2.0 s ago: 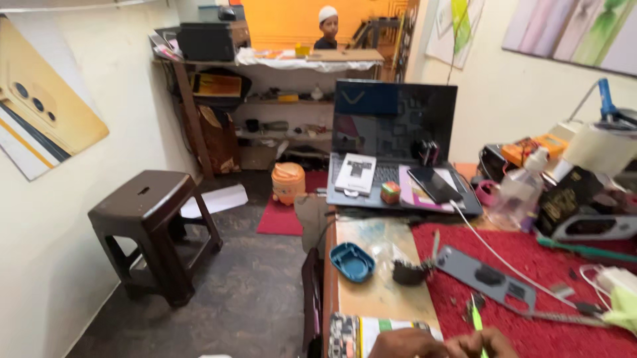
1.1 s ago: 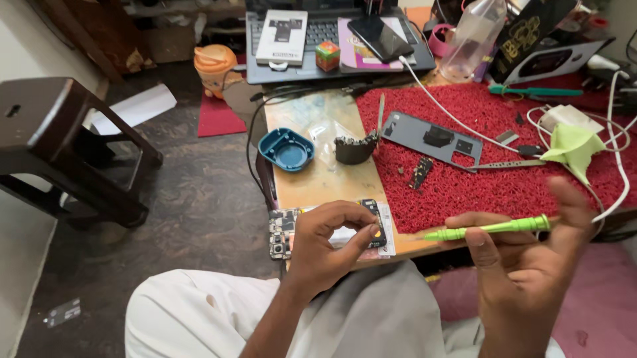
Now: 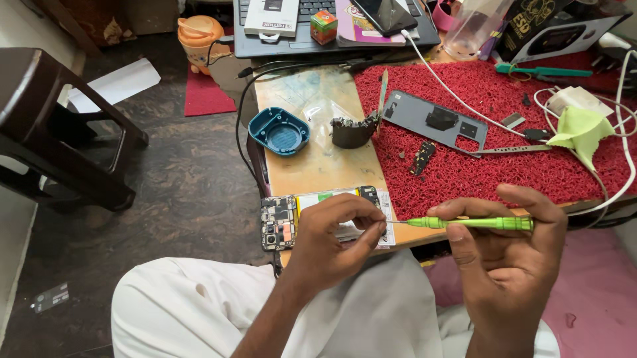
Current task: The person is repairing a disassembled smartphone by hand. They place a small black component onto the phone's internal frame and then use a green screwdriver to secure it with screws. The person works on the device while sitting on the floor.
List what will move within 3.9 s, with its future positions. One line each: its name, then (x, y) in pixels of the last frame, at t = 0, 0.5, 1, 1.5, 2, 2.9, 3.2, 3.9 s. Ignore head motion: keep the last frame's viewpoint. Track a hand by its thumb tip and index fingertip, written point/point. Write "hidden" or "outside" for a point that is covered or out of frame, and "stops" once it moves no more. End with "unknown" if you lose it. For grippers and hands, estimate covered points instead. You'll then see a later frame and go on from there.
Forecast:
green screwdriver: (466, 223) (467, 224) (463, 224) (471, 214) (438, 219) (430, 218) (426, 219) (413, 218)
left hand: (380, 227)/(379, 217) (381, 229)/(380, 218) (383, 230)/(382, 219) (372, 233)/(373, 213) (367, 257)/(368, 227) stops
right hand: (452, 225)/(504, 191) (454, 226)/(504, 195) (441, 227)/(496, 195) (448, 218)/(522, 175) (420, 228)/(459, 184) (414, 231)/(447, 184) (410, 230)/(440, 186) (398, 228)/(420, 195)

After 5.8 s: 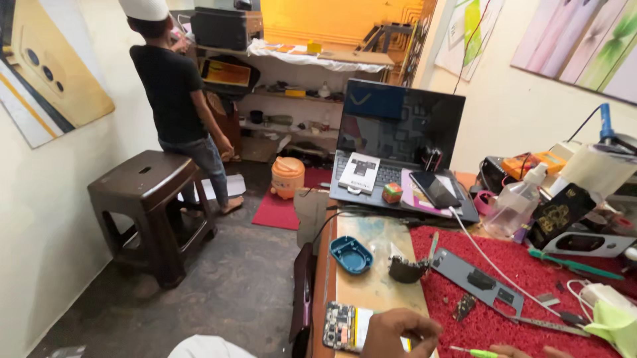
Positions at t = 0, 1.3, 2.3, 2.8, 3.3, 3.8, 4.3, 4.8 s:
green screwdriver: (483, 353) outside (516, 356) (500, 353) (489, 347) (489, 348) (487, 347) (483, 344)
left hand: (434, 338)/(434, 329) (438, 349)/(433, 328) outside/(430, 334) outside/(428, 339) (419, 354)/(424, 337) (417, 353)/(423, 336) stops
right hand: (507, 340)/(540, 327) outside (507, 356)/(549, 348) (485, 349)/(526, 340) (474, 344)/(516, 333) (473, 344)/(514, 334) (469, 343)/(514, 336) (464, 346)/(505, 328)

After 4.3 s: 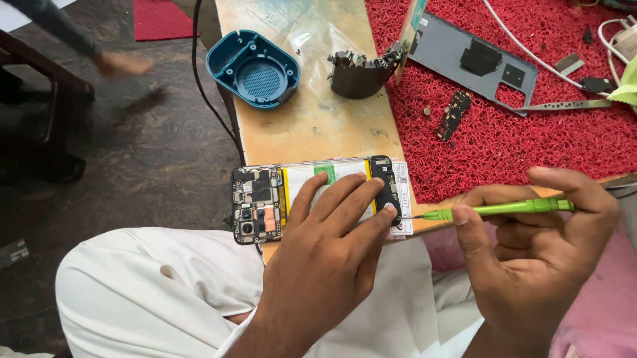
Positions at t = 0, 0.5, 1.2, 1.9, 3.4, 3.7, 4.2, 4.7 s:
green screwdriver: (493, 210) (492, 217) (467, 214) (473, 217) (474, 217) (477, 216) (478, 219) (486, 217)
right hand: (461, 207)/(545, 187) (454, 219)/(542, 189) (434, 215)/(503, 172) (469, 214)/(513, 194) (467, 215)/(512, 195) (469, 216)/(515, 196) (468, 219)/(518, 199) (483, 215)/(530, 196)

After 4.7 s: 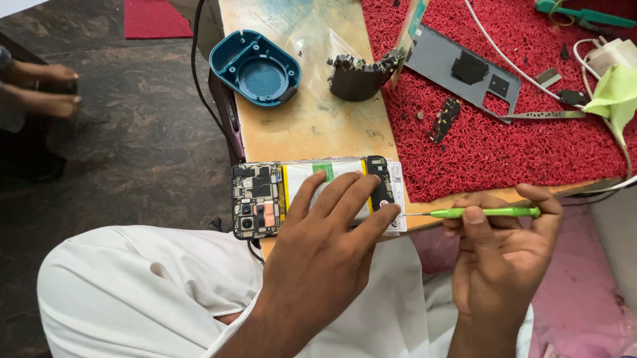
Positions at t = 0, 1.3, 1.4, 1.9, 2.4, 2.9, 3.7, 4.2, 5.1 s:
green screwdriver: (476, 213) (465, 236) (463, 246) (456, 258) (459, 249) (461, 241) (471, 233) (500, 231) (510, 232)
left hand: (373, 239)/(392, 208) (383, 228)/(388, 193) (382, 227)/(388, 196) (382, 211)/(384, 192) (382, 224)/(387, 200) (379, 229)/(387, 201) (377, 230)/(380, 202) (400, 240)/(396, 212) (392, 242)/(395, 226)
right hand: (474, 210)/(516, 193) (470, 231)/(462, 237) (464, 232)/(457, 238) (457, 232)/(453, 239) (460, 231)/(456, 238) (463, 230)/(459, 238) (460, 229)/(464, 229) (484, 228)/(549, 206) (482, 230)/(548, 206)

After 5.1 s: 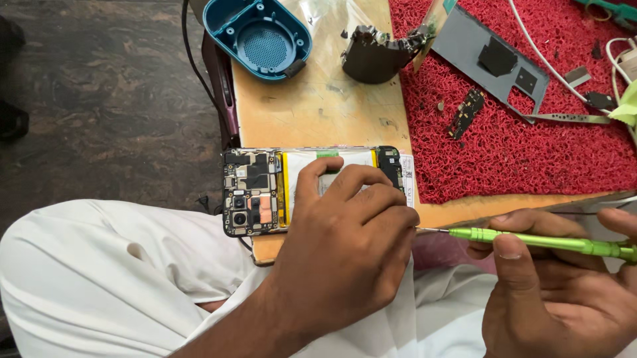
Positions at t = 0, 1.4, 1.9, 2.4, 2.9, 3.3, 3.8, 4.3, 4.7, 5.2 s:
green screwdriver: (535, 241) (535, 231) (518, 218) (509, 215) (498, 212) (499, 211) (500, 211) (481, 218) (475, 218) (469, 212)
left hand: (403, 241)/(409, 224) (384, 245)/(392, 214) (361, 250)/(385, 206) (361, 247)/(379, 206) (363, 252)/(378, 209) (363, 250)/(377, 210) (363, 250)/(376, 210) (363, 247)/(376, 207) (362, 248)/(372, 210) (356, 252)/(371, 214)
right hand: (505, 236)/(581, 215) (500, 234)/(514, 217) (477, 217)/(490, 204) (466, 226)/(479, 207) (457, 217)/(510, 179) (459, 221)/(496, 194) (455, 223)/(469, 211) (443, 226)/(502, 180) (444, 225)/(510, 205) (433, 208)/(502, 184)

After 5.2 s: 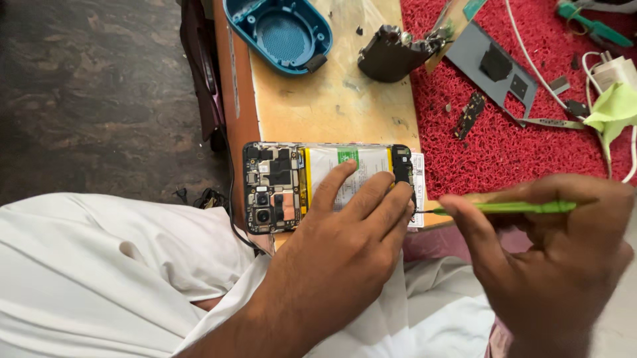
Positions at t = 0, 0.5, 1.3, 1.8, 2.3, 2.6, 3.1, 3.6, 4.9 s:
green screwdriver: (503, 208) (505, 221) (459, 216) (464, 215) (470, 214) (466, 212) (453, 212) (462, 210) (459, 210)
opened smartphone with exposed battery: (329, 186) (337, 186) (326, 183) (319, 182) (323, 178) (319, 173) (322, 177) (323, 167) (337, 165)
left hand: (388, 245)/(401, 208) (396, 236)/(404, 191) (328, 233)/(308, 141) (328, 229)/(310, 143) (330, 230)/(312, 146) (328, 228)/(312, 146) (327, 227)/(313, 146) (330, 222)/(316, 141) (339, 219)/(327, 141)
right hand: (464, 203)/(539, 182) (494, 234)/(523, 214) (495, 240)/(475, 205) (489, 257)/(452, 222) (520, 229)/(483, 202) (502, 241)/(512, 230) (511, 240)/(499, 221) (497, 235)/(506, 221) (469, 214)/(499, 227)

